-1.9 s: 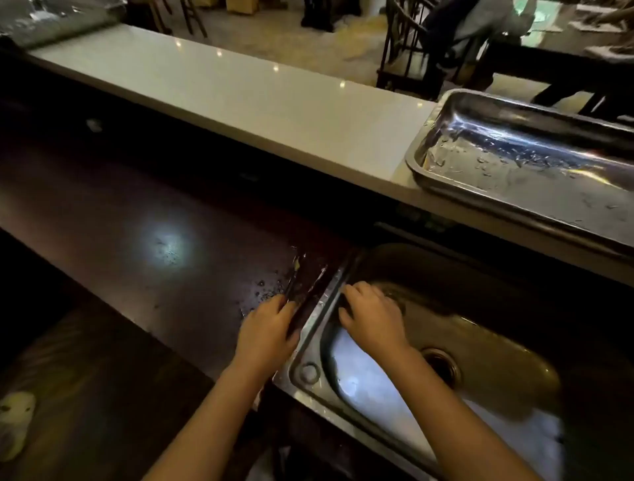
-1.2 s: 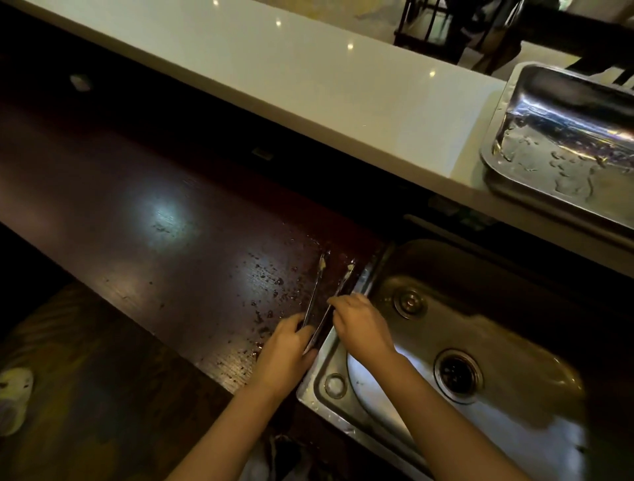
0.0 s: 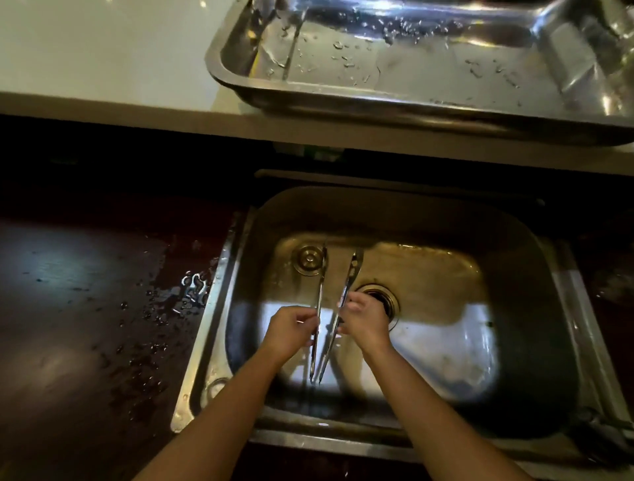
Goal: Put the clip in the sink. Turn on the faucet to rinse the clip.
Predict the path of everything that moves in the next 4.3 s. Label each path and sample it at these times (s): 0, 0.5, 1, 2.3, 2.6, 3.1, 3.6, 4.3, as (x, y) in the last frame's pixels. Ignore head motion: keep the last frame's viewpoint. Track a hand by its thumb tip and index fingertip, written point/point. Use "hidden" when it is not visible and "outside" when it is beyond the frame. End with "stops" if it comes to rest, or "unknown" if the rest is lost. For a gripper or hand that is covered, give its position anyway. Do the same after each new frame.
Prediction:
metal tongs (clip): (330, 313) (333, 327) (334, 327) (334, 327) (334, 327) (334, 327) (334, 327) (349, 330)
metal faucet handle: hidden hidden hidden hidden outside (620, 409) stops
left hand: (316, 320)/(326, 320) (319, 330)/(323, 330) (322, 324)/(322, 326) (445, 398)/(432, 351) (444, 398)/(431, 352) (401, 368)/(397, 355) (329, 331)/(327, 319) (345, 347)/(349, 329)
right hand: (340, 308)/(335, 297) (349, 322)/(340, 319) (354, 320)/(348, 313) (560, 380)/(598, 340) (558, 372)/(581, 345) (461, 376)/(458, 380) (348, 326)/(344, 310) (363, 326)/(356, 331)

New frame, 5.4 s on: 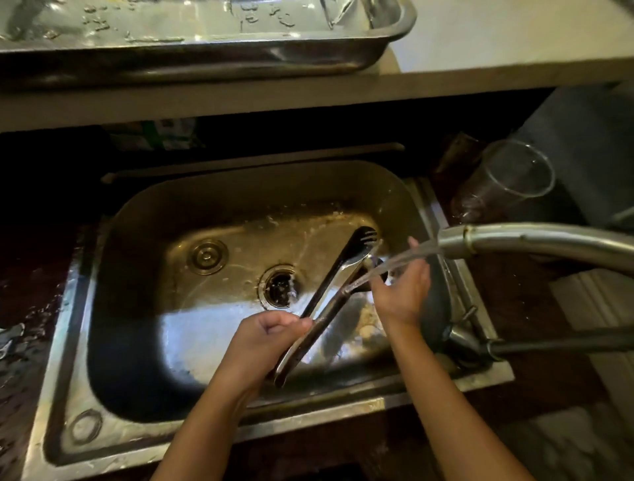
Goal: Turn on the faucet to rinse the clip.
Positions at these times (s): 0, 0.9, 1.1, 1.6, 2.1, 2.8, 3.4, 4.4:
metal tongs (clip): (328, 303) (324, 293) (334, 286) (347, 287) (323, 302) (324, 326) (330, 322) (331, 274)
left hand: (311, 320)/(310, 330) (308, 311)/(303, 323) (319, 307)/(317, 316) (329, 307)/(329, 316) (305, 325)/(311, 332) (309, 347)/(313, 353) (316, 349)/(325, 351) (316, 299)/(328, 297)
right hand: (369, 268)/(405, 247) (346, 332)/(320, 298) (335, 351)/(316, 318) (381, 314)/(365, 269) (369, 270)/(358, 270) (349, 282)/(345, 283) (341, 300)/(350, 285) (346, 323)/(318, 302)

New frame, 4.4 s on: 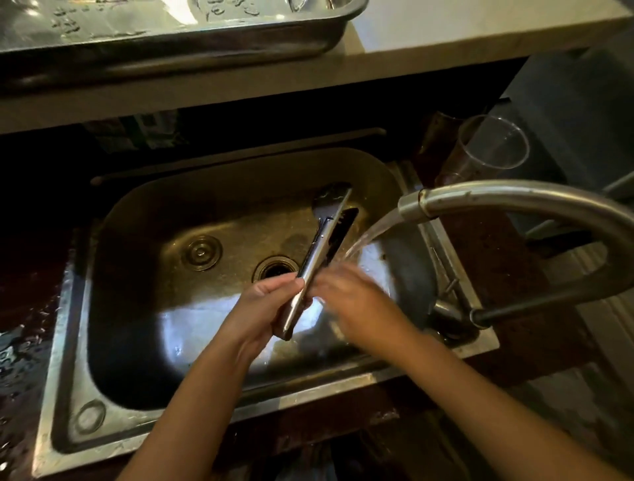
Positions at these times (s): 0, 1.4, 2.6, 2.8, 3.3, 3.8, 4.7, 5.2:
metal tongs (clip): (317, 258) (323, 292) (314, 313) (314, 297) (315, 311) (315, 321) (324, 285) (320, 287)
left hand: (303, 282)/(315, 279) (323, 314)/(330, 322) (305, 349)/(311, 353) (289, 338)/(287, 314) (295, 324)/(302, 338) (298, 348)/(308, 342) (334, 268)/(342, 276) (327, 278)/(338, 285)
right hand: (334, 304)/(306, 286) (309, 286)/(315, 287) (365, 234)/(350, 250) (349, 248)/(340, 267) (342, 266)/(341, 256) (355, 235)/(352, 257) (337, 252)/(344, 243) (331, 248)/(337, 237)

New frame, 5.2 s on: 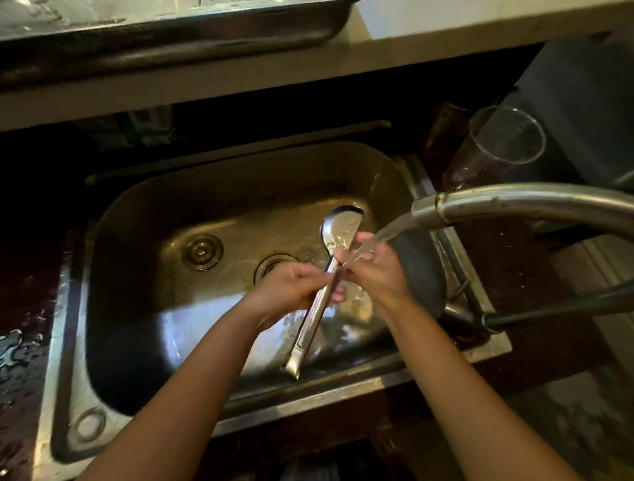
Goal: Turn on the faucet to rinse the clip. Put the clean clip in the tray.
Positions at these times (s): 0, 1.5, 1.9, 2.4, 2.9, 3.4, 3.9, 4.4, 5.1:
metal tongs (clip): (324, 290) (346, 267) (356, 258) (347, 286) (352, 271) (351, 272) (340, 266) (255, 284) (231, 332)
metal faucet handle: (460, 290) (460, 290) (460, 290) (460, 290) (460, 290) (478, 302) (467, 307) (456, 313) (456, 313)
left hand: (331, 281)/(343, 288) (308, 314)/(317, 319) (335, 290)/(345, 291) (326, 329)/(337, 336) (348, 309)/(357, 317) (346, 308)/(354, 314) (335, 305)/(346, 311) (239, 325)/(269, 326) (227, 319)/(232, 328)
right hand: (335, 249)/(342, 237) (383, 232)/(380, 223) (391, 216)/(388, 215) (373, 240)/(384, 232) (361, 269)/(354, 236) (408, 308)/(421, 265) (398, 335)/(409, 294) (274, 273)/(257, 281) (234, 317)/(237, 334)

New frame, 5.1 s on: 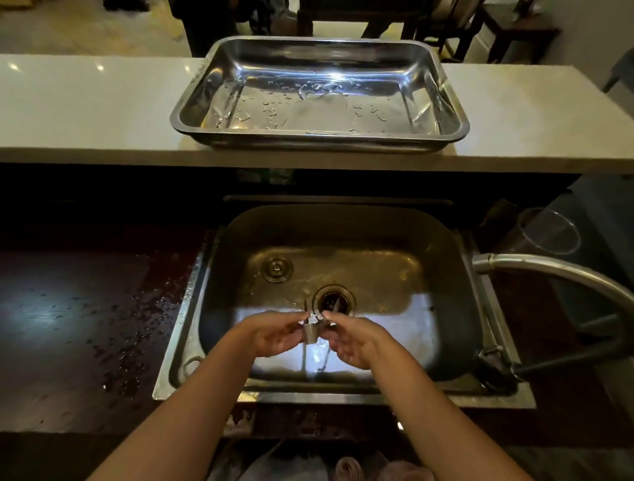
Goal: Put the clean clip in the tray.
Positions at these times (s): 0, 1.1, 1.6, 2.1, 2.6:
metal tongs (clip): (313, 325) (301, 116) outside (324, 55) (325, 100)
left hand: (311, 316)/(314, 323) (291, 175)/(290, 122) outside (317, 59)/(320, 58) (317, 107)/(315, 112)
right hand: (318, 315)/(319, 327) (310, 184)/(320, 119) outside (329, 60)/(336, 43) (328, 109)/(339, 100)

